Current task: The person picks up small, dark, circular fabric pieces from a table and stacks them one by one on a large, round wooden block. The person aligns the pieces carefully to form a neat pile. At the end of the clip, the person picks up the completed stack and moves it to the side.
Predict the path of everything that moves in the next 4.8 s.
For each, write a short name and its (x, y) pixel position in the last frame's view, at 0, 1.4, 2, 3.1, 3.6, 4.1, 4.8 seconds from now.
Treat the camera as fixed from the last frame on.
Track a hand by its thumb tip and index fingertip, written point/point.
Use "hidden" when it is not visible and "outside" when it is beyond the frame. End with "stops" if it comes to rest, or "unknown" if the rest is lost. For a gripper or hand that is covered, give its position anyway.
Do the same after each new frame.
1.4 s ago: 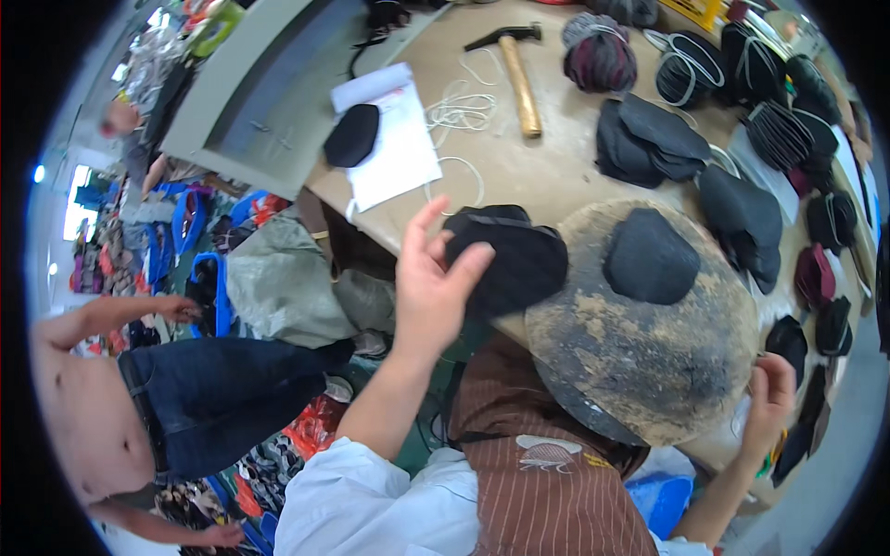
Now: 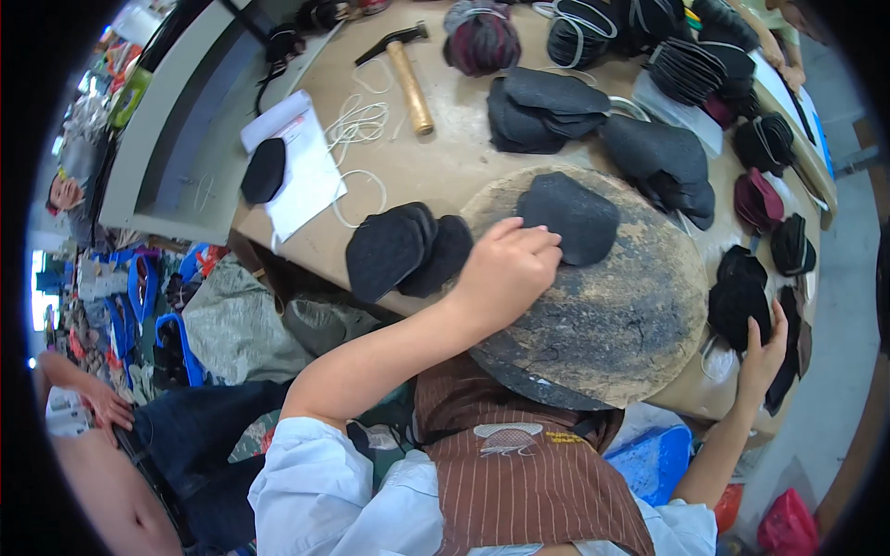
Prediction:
dark grey backing piece: (572, 217) (581, 329) (581, 329) hidden hidden hidden hidden
black quilted fabric piece: (737, 310) (600, 378) (579, 398) (572, 342) (577, 337) (585, 336) (387, 258)
left hand: (547, 264)/(554, 254) (580, 370)/(570, 365) (555, 391)/(542, 386) (527, 398)/(524, 372) (560, 426)/(576, 351) (586, 407)/(602, 351) (521, 276)/(526, 240)
right hand: (754, 318)/(774, 299) (624, 368)/(626, 358) (604, 385)/(608, 372) (601, 331)/(604, 322) (599, 332)/(603, 323) (612, 344)/(626, 341) (740, 306)/(757, 288)

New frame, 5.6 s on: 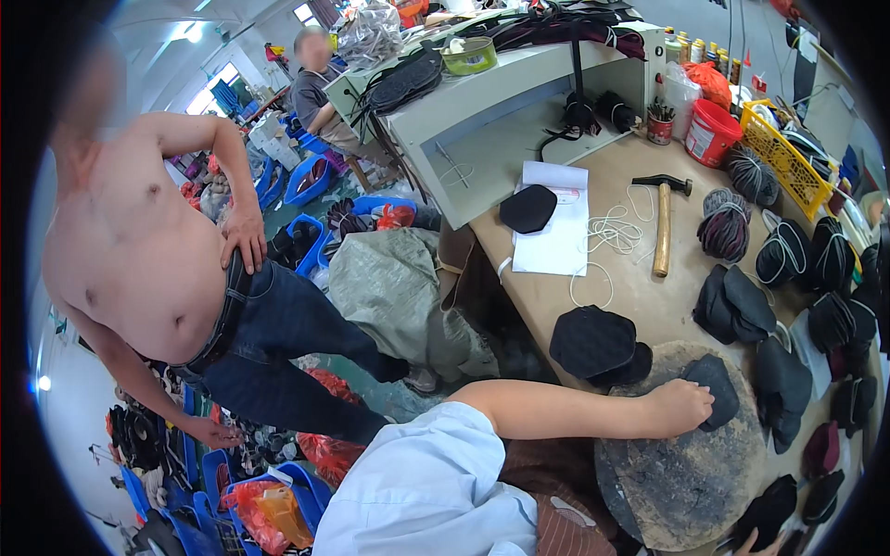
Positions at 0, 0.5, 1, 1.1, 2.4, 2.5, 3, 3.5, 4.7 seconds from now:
dark grey backing piece: (712, 389) (710, 389) (667, 482) stops
black quilted fabric piece: (762, 518) (758, 522) (754, 526) (755, 524) (714, 482) stops
left hand: (689, 421)/(695, 411) (694, 443)/(702, 429) (639, 513)/(654, 498) (643, 518)/(670, 491) (643, 521)/(674, 485) (644, 520)/(674, 483) unknown
right hand: (757, 521)/(788, 529) (763, 529)/(778, 529) (755, 539)/(763, 529) (767, 535)/(777, 524) (724, 480)/(735, 475) stops

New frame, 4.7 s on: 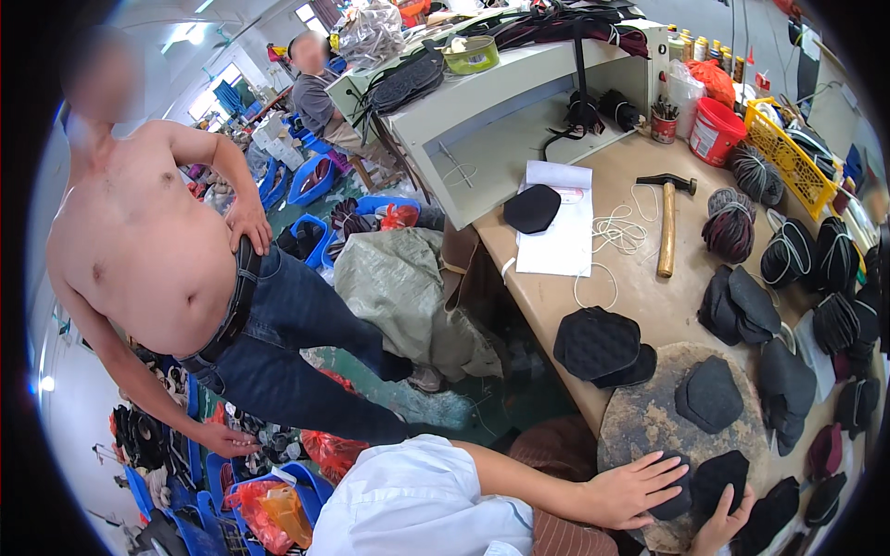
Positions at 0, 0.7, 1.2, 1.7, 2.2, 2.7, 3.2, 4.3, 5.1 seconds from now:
pile of black quilted fabric pieces: (605, 349) (605, 349) (605, 349) (605, 349) (605, 349) (605, 349) (605, 349) (605, 349) (630, 309)
black quilted fabric piece: (719, 484) (719, 485) (720, 484) (725, 499) (682, 502) (667, 484) (666, 483) (605, 345) (628, 302)
left hand: (647, 523)/(677, 487) (647, 522)/(677, 487) (647, 524)/(677, 487) (641, 523)/(675, 492) (596, 514)/(627, 492) (595, 512)/(620, 490) (600, 506)/(632, 474) (598, 340)/(585, 287) (633, 335)/(625, 289)
right hand: (730, 484)/(739, 479) (730, 484)/(737, 479) (731, 484)/(738, 479) (733, 514)/(742, 502) (686, 505)/(688, 501) (670, 490)/(674, 488) (670, 488)/(675, 487) (712, 520)/(715, 518) (732, 465)/(730, 465)

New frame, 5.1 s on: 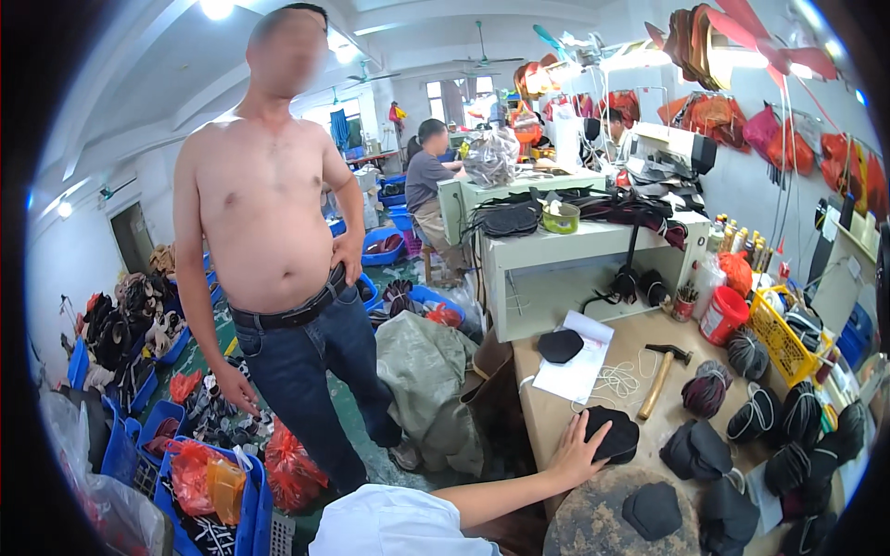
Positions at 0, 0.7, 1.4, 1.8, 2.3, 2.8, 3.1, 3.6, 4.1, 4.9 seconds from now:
dark grey backing piece: (654, 509) (654, 509) (654, 509) (660, 507) (604, 553) stops
left hand: (605, 459)/(610, 420) (610, 458)/(602, 420) (632, 522)/(645, 517) (642, 510)/(648, 507) outside outside outside outside outside outside

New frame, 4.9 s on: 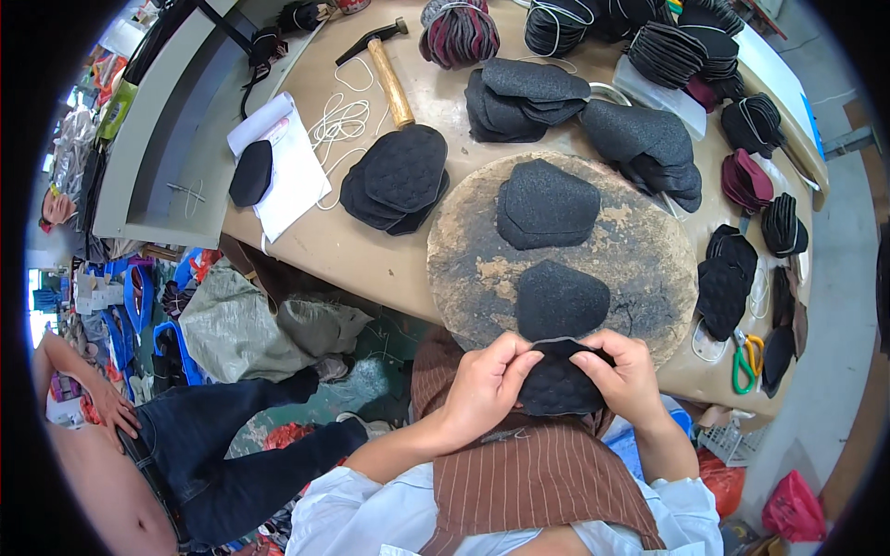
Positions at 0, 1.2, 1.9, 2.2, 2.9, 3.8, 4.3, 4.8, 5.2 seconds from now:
black quilted fabric piece: (560, 378) (561, 308) (562, 304) (560, 311) (559, 303) (566, 317) (561, 334) (556, 351) (556, 358)
left hand: (538, 357)/(531, 358) (536, 390)/(533, 350) (542, 396)/(535, 336) (531, 405)/(528, 350) (556, 398)/(557, 333) (540, 341)/(517, 278) (545, 343)/(529, 291) (541, 348)/(528, 330) (537, 348)/(519, 343)
right hand: (573, 357)/(576, 351) (571, 293)/(575, 290) (567, 291)/(577, 285) (572, 322)/(580, 304) (565, 304)/(571, 288) (598, 314)/(615, 309) (581, 354)/(581, 333) (564, 359)/(559, 341) (566, 361)/(561, 344)

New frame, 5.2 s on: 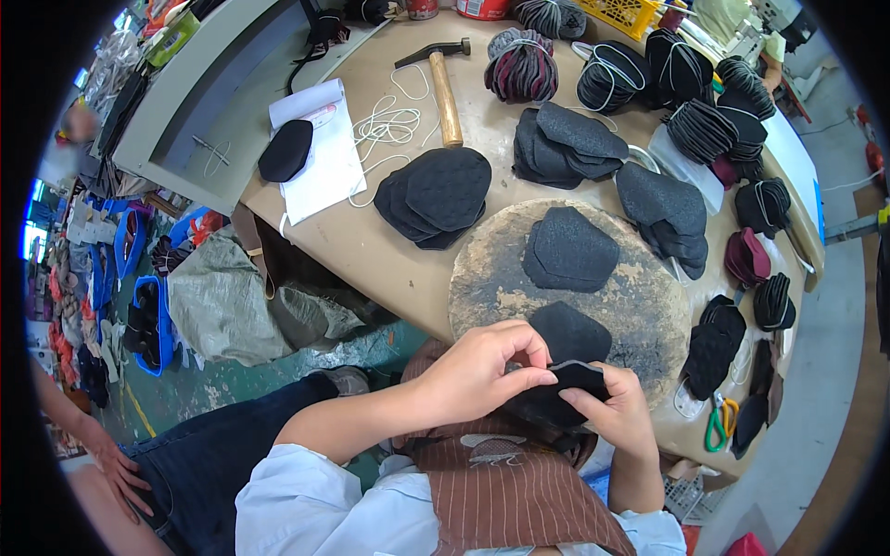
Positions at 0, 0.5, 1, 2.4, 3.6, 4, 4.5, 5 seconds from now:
black quilted fabric piece: (559, 392) (547, 387) (550, 351) (439, 184) stops
black quilted fabric piece: (709, 357) (709, 357) (709, 357) (709, 357) (632, 385) (589, 376) (568, 357) (567, 356)
left hand: (544, 380)/(528, 372) (546, 355)/(532, 356) (518, 305)/(511, 317) (539, 432)/(561, 372) (591, 419)/(595, 382) (549, 421)/(541, 409) (510, 414)/(510, 387) (506, 414)/(508, 390)
right hand: (564, 396)/(562, 380) (548, 391)/(559, 382) (540, 387)/(527, 370) (702, 368)/(731, 350) (641, 394)/(655, 383) (598, 362)/(598, 358) (579, 348)/(584, 346) (577, 348)/(585, 346)

